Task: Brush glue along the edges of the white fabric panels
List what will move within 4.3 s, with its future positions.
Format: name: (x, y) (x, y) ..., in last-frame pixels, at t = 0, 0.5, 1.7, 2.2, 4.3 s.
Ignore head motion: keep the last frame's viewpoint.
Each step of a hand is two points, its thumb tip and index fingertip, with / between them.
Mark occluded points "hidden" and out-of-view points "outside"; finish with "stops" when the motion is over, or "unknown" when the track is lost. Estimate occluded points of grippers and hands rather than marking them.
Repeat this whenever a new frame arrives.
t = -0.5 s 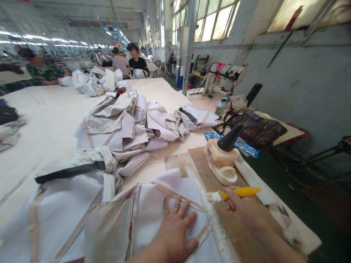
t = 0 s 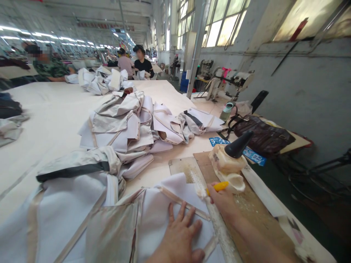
yellow-handled glue brush: (216, 188) (228, 221) outside (257, 254) (266, 204)
white fabric panel with grey lining and red patterned patch: (154, 225) (155, 240) (159, 239) (162, 242) (179, 207)
left hand: (204, 258)/(203, 223) (205, 250)/(200, 217) (207, 251)/(201, 218) (206, 251)/(201, 221) (209, 242)/(206, 224)
right hand: (209, 187)/(210, 196) (216, 213)/(219, 225) outside (238, 246)/(235, 246) (255, 195)/(248, 201)

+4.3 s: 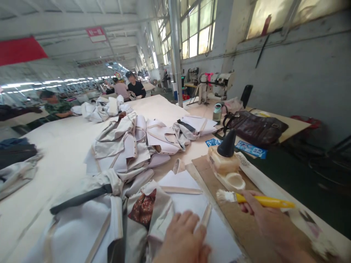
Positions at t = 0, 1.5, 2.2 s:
yellow-handled glue brush: (257, 199) (211, 186) (224, 201)
white fabric panel with grey lining and red patterned patch: (178, 218) (184, 224) (187, 229)
left hand: (209, 249)/(206, 231) (200, 214)/(196, 195) (200, 214)/(196, 198)
right hand: (244, 193)/(242, 200) (203, 185)/(208, 193) (213, 199)/(219, 208)

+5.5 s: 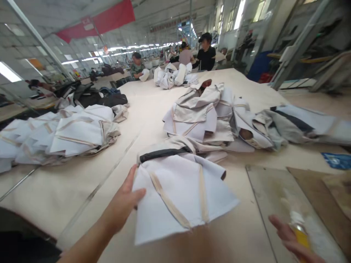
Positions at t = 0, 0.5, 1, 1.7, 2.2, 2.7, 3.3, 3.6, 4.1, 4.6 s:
yellow-handled glue brush: hidden outside outside (331, 203) (336, 210) outside outside outside hidden hidden
white fabric panel with grey lining and black strip: (178, 188) (209, 220) (245, 221) (235, 214) (236, 225) (241, 237) (238, 239) (232, 233) (231, 230) (235, 235)
left hand: (145, 189)/(137, 169) (199, 203)/(189, 179) (253, 204)/(247, 185) (314, 241)/(297, 217) (309, 240)/(293, 216) (306, 240)/(291, 216) stops

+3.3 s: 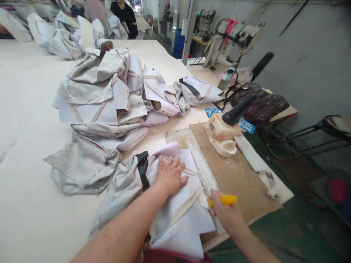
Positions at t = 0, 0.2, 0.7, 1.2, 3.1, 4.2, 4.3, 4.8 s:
yellow-handled glue brush: (222, 200) (239, 226) (252, 262) (257, 247) (239, 157) (193, 133) (198, 141) (204, 149)
white fabric panel with grey lining and black strip: (162, 199) (158, 198) (159, 197) (161, 199) (166, 171) (158, 168) stops
left hand: (189, 177)/(185, 164) (189, 177)/(186, 165) (189, 177)/(186, 165) (189, 177)/(185, 164) (188, 188)/(190, 178) (191, 166)/(185, 153) stops
right hand: (211, 189)/(209, 202) (226, 214)/(222, 226) (234, 245)/(228, 240) (232, 229)/(226, 234) (228, 150)/(225, 152) (189, 135)/(188, 138) (191, 140)/(191, 144) (198, 148)/(197, 153)

